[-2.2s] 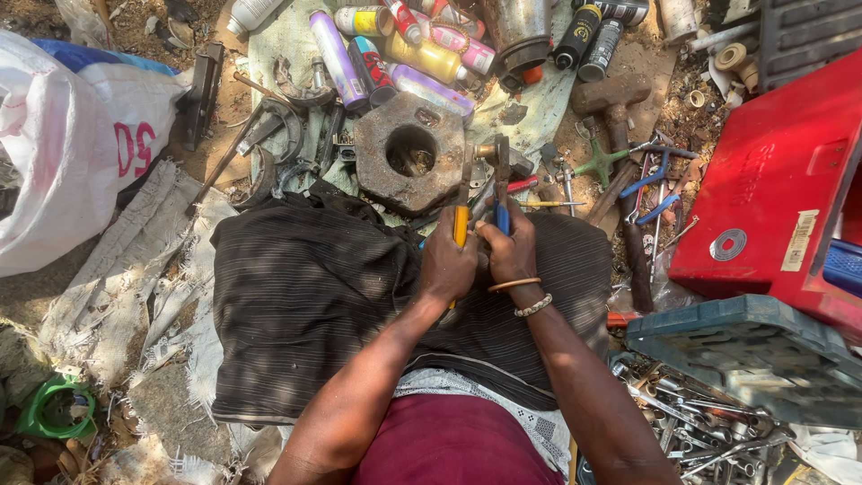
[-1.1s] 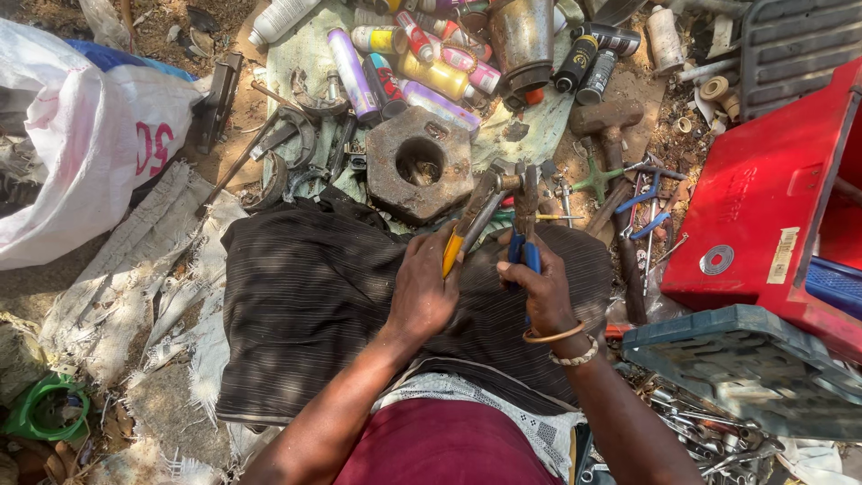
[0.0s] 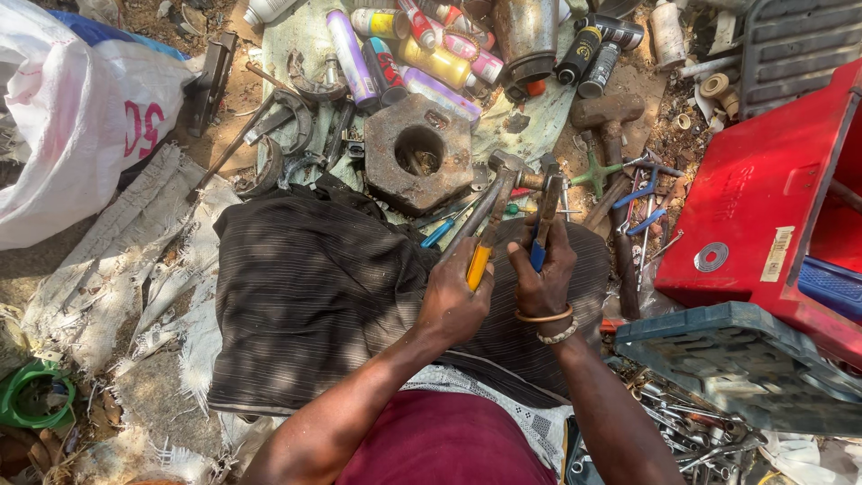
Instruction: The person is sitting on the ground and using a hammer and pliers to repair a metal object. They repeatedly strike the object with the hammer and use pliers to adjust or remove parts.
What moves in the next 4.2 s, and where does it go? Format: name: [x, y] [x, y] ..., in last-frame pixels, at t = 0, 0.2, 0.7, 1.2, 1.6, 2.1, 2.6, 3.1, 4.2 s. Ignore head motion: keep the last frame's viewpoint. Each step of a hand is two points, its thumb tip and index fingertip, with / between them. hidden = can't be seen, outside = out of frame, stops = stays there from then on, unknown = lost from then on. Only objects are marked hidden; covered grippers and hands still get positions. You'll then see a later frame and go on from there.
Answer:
yellow-handled pliers: [485, 247] [486, 258] [454, 243] [433, 251] [437, 255] [442, 269] [450, 284] [449, 286] [389, 278]
blue-handled pliers: [541, 236] [552, 228] [551, 238] [573, 250] [579, 253] [580, 256] [569, 260] [573, 262] [508, 270]
small brass fitting: [532, 181] [535, 185] [526, 187] [529, 207] [528, 209] [528, 220] [529, 233] [533, 237] [492, 228]
left hand: [491, 269]/[487, 250] [500, 287]/[500, 276] [443, 261]/[451, 212] [405, 269]/[437, 212] [407, 283]/[440, 228] [456, 288]/[429, 267] [459, 298]/[435, 286] [452, 304]/[432, 296] [405, 292]/[395, 285]
right hand: [510, 246]/[525, 226] [539, 216]/[558, 193] [529, 280]/[517, 249] [553, 289]/[549, 257] [557, 288]/[558, 253] [563, 287]/[564, 248] [553, 273]/[564, 245] [547, 269]/[555, 234] [502, 282]/[484, 274]

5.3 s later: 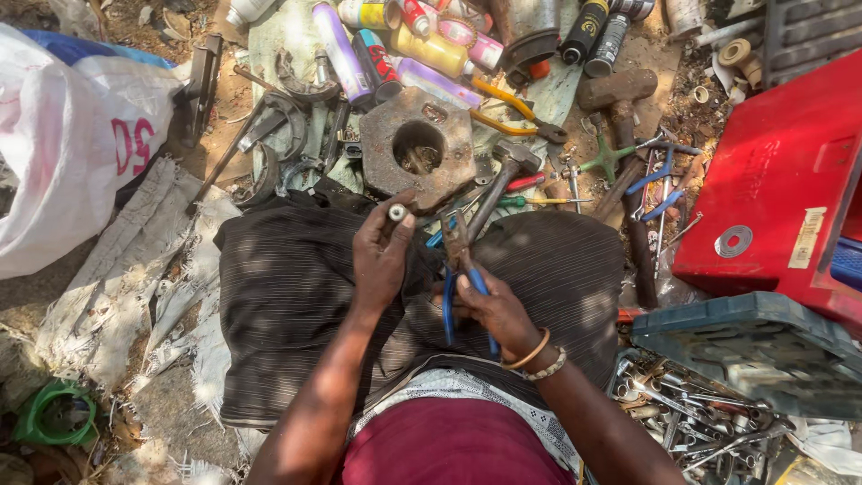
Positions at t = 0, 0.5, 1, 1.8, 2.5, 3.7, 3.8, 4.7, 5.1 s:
blue-handled pliers: [462, 272] [558, 168] [568, 168] stops
small steel hammer: [492, 194] [492, 194] [488, 187] [384, 175] [388, 166] [380, 184] [388, 179] stops
small brass fitting: [397, 213] [358, 154] [367, 166] [368, 160] [367, 154] [359, 160] stops
left hand: [413, 214]/[412, 191] [367, 163]/[365, 142] [364, 173]/[356, 157] stops
right hand: [464, 276]/[448, 270] [556, 148]/[570, 143] [480, 177]/[489, 174] [398, 212]/[416, 171] [414, 206]/[423, 159] [400, 202]/[404, 158] [409, 201]/[413, 156] [404, 214]/[411, 171] [410, 205]/[416, 161]

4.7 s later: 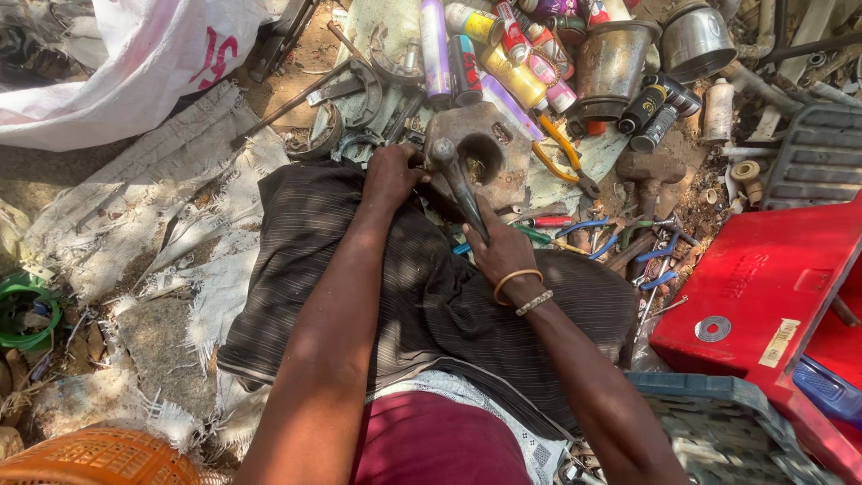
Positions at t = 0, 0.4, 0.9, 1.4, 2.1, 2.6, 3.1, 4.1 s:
small steel hammer: [463, 197] [469, 197] [467, 193] [484, 191] [475, 197] [484, 261] [491, 273] [491, 273]
small brass fitting: [424, 165] [423, 164] [422, 166] [431, 170] [435, 168] [422, 178] [493, 255] [491, 248]
left hand: [430, 179]/[423, 161] [428, 176]/[422, 160] [427, 179]/[422, 158] [429, 178]/[423, 159] [432, 178]/[425, 160] [435, 176]/[422, 170] [492, 249]/[486, 244] [493, 251]/[489, 244]
right hand: [462, 230]/[479, 193] [471, 224]/[489, 186] [469, 228]/[484, 194] [479, 223]/[498, 188] [468, 232]/[489, 198] [474, 264]/[469, 265] [489, 265]/[496, 243] [492, 273]/[494, 254]

